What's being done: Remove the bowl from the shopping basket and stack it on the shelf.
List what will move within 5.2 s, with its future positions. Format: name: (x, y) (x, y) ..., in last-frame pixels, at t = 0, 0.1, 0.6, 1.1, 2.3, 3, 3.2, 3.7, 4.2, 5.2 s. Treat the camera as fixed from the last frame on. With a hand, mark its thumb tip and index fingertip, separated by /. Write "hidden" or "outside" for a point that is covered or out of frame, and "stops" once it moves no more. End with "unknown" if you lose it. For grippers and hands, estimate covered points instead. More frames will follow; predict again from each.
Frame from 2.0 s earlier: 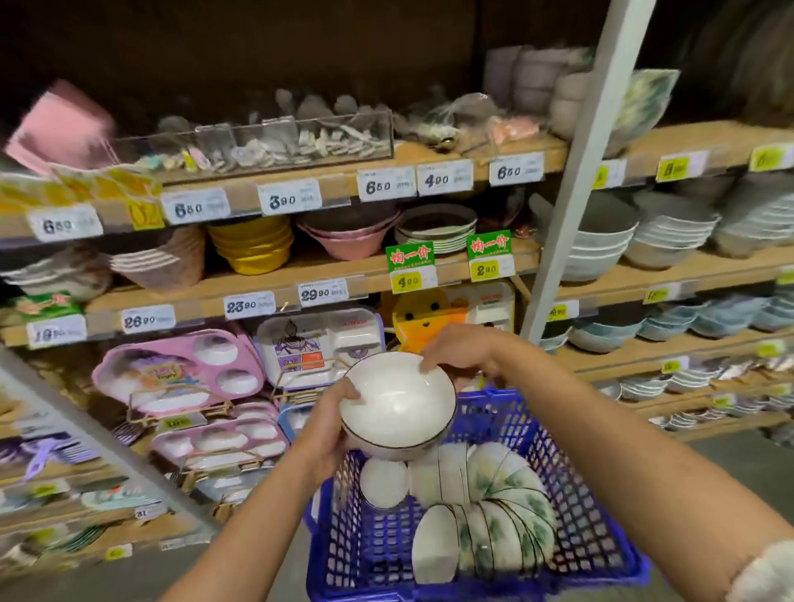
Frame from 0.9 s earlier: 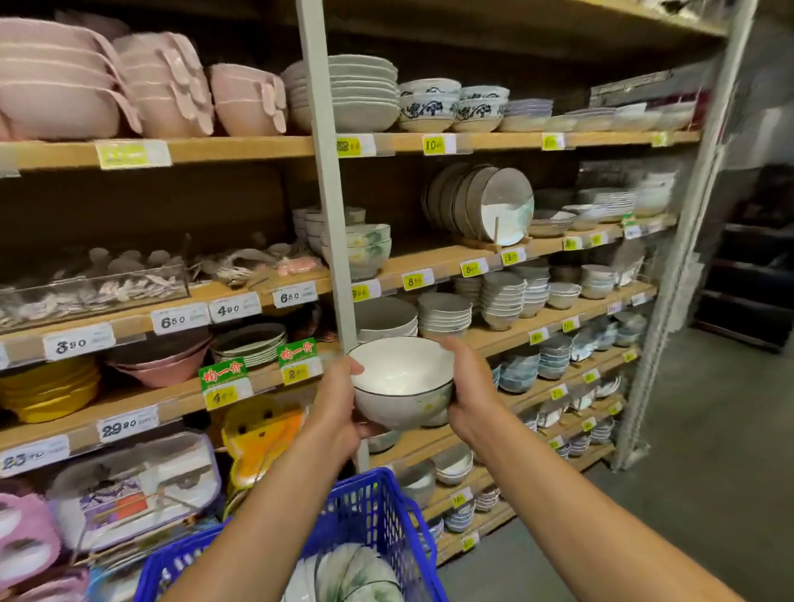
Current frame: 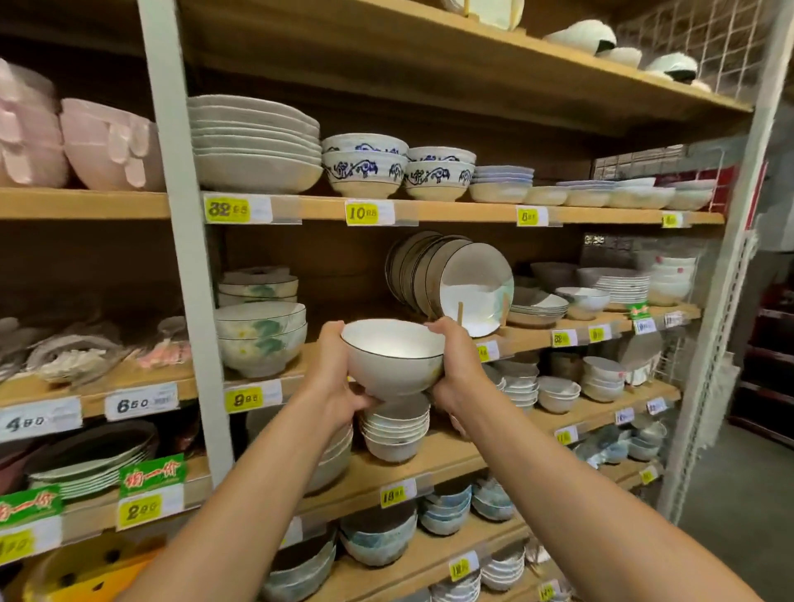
white bowl with green floral pattern: (393, 356) (392, 340) (360, 324) (347, 330) stops
left hand: (349, 331)/(372, 334) (344, 314)/(371, 318) (329, 320)/(342, 310) (322, 322)/(330, 315) (350, 335)/(324, 336) (357, 346)/(332, 324) (363, 346)/(338, 322) (368, 338)/(329, 319) (369, 345)/(338, 319) (273, 424)/(287, 402)
right hand: (423, 331)/(418, 331) (421, 317)/(413, 315) (384, 310)/(372, 302) (365, 314)/(352, 306) (370, 291)/(353, 306) (364, 297)/(349, 310) (366, 299)/(353, 310) (373, 303)/(361, 312) (369, 321)/(360, 316) (403, 342)/(394, 332)

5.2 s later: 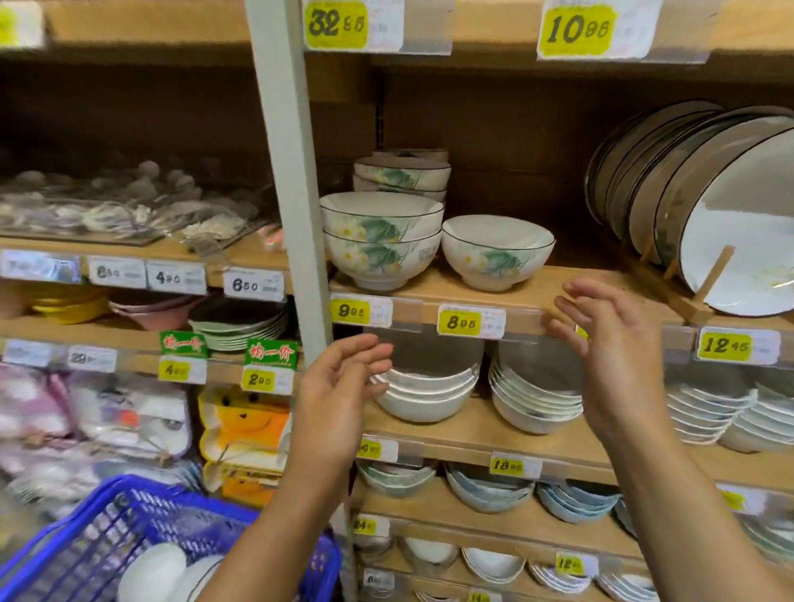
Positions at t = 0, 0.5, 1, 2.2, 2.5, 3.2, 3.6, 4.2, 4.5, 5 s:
white bowl with green floral pattern: hidden outside outside outside outside outside outside (97, 457) (59, 398) (97, 479)
left hand: (357, 361)/(379, 339) outside outside outside outside outside outside/(125, 598) (52, 444)/(85, 426) (18, 383)/(48, 372) (25, 420)/(64, 418)
right hand: (583, 297)/(570, 276) (383, 498)/(358, 496) outside outside outside outside (164, 566)/(179, 555) (116, 425)/(130, 433) (44, 391)/(63, 372) (67, 507)/(81, 470)

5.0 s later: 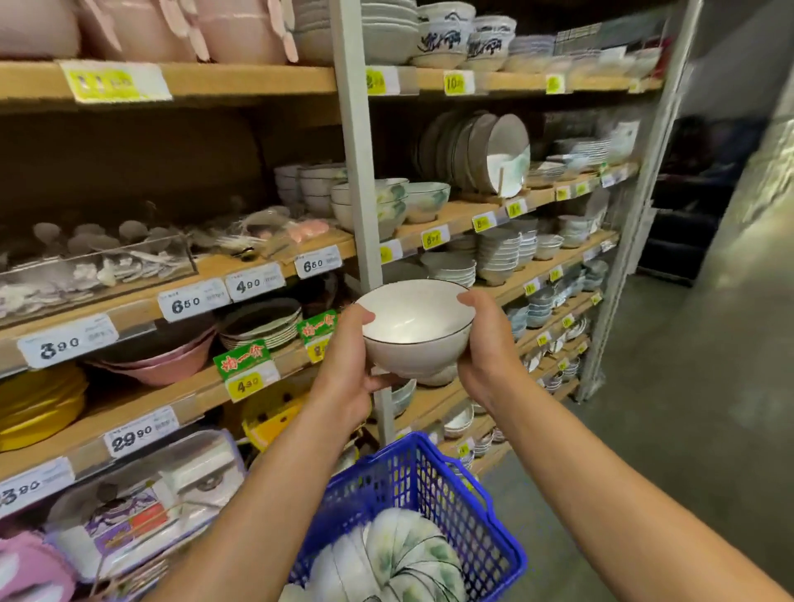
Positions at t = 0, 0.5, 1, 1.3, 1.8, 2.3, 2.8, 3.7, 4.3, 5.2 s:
white bowl with green floral pattern: (416, 328) (579, 273) (566, 225) (523, 197) (492, 170) (476, 153) (453, 150) (436, 149) (424, 177) (421, 183)
left hand: (372, 316)/(381, 311) (539, 258)/(544, 257) (529, 213)/(533, 213) (495, 188)/(493, 188) (464, 157)/(463, 161) (474, 139)/(445, 146) (427, 139)/(430, 144) (431, 129)/(404, 142) (405, 172)/(414, 169) (416, 174)/(416, 180)
right hand: (456, 299)/(442, 293) (606, 246)/(590, 248) (588, 204)/(575, 203) (539, 178)/(534, 175) (494, 156)/(487, 156) (465, 141)/(463, 141) (446, 131)/(439, 136) (439, 135)/(434, 131) (431, 163)/(419, 164) (432, 173)/(424, 170)

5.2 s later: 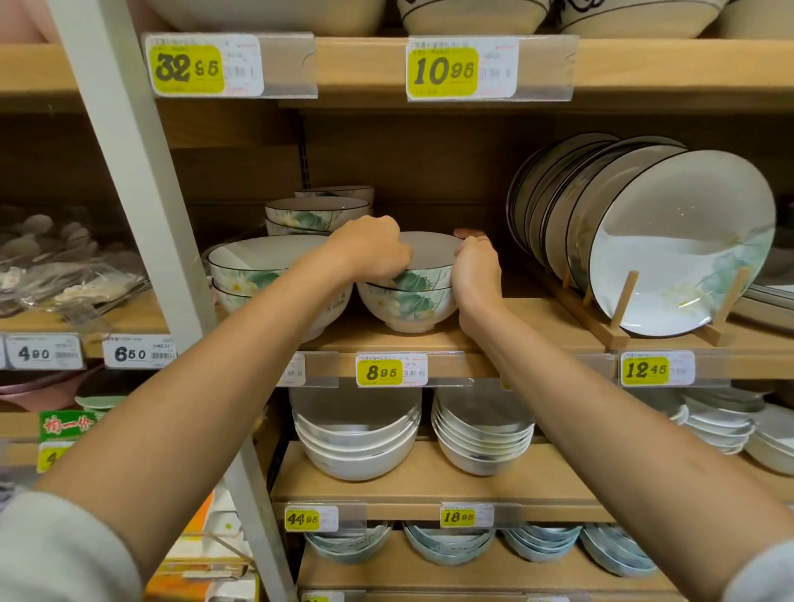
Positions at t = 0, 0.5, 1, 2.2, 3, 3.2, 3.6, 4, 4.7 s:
left hand: (403, 246)/(390, 258) (402, 242)/(388, 262) (365, 204)/(376, 202) outside outside outside outside outside outside
right hand: (467, 246)/(457, 238) (461, 242)/(453, 240) (503, 210)/(489, 196) outside outside outside outside outside outside

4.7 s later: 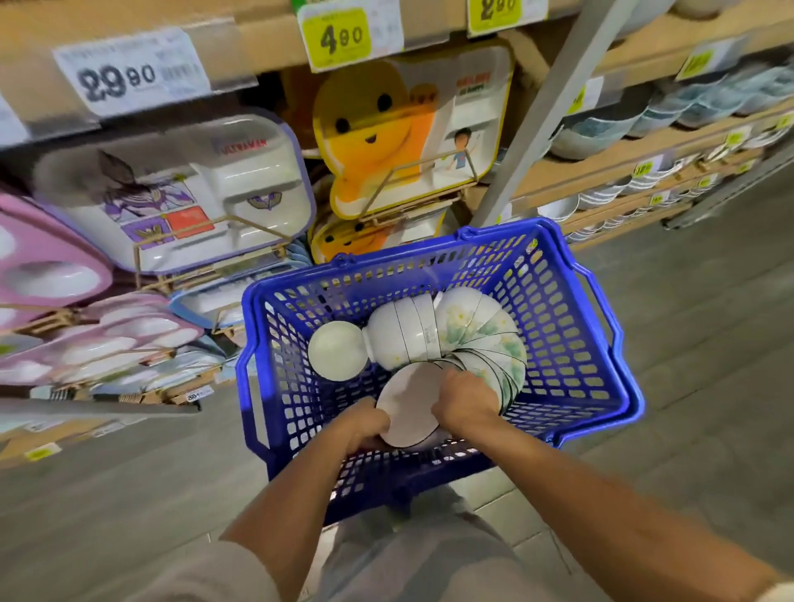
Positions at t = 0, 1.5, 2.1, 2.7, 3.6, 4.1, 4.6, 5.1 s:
white bowl with green floral pattern: (413, 405) outside outside outside outside outside outside hidden
left hand: (385, 429)/(393, 415) outside unknown
right hand: (445, 400)/(448, 376) outside outside outside unknown

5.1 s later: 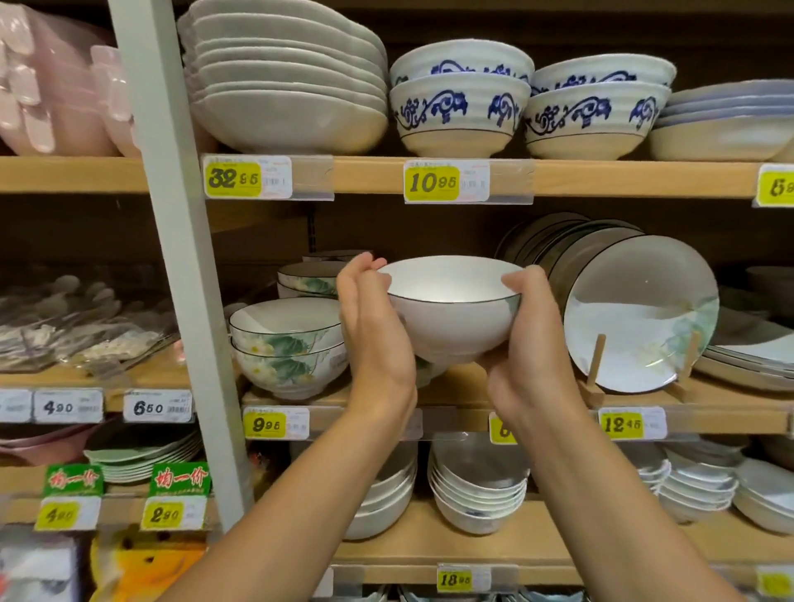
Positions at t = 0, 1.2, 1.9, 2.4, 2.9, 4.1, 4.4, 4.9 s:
white bowl with green floral pattern: (450, 307) (455, 302) (420, 286) (421, 304) (419, 304) (408, 285) (408, 285) hidden
left hand: (378, 274)/(385, 247) (391, 261)/(401, 269) (364, 273)/(378, 279) (362, 306)/(368, 302) (365, 306)/(372, 296) outside/(58, 544) outside outside
right hand: (499, 277)/(488, 268) (487, 289)/(452, 282) (450, 274)/(446, 262) (450, 300)/(444, 289) (449, 303)/(441, 293) (346, 469)/(317, 452) outside outside

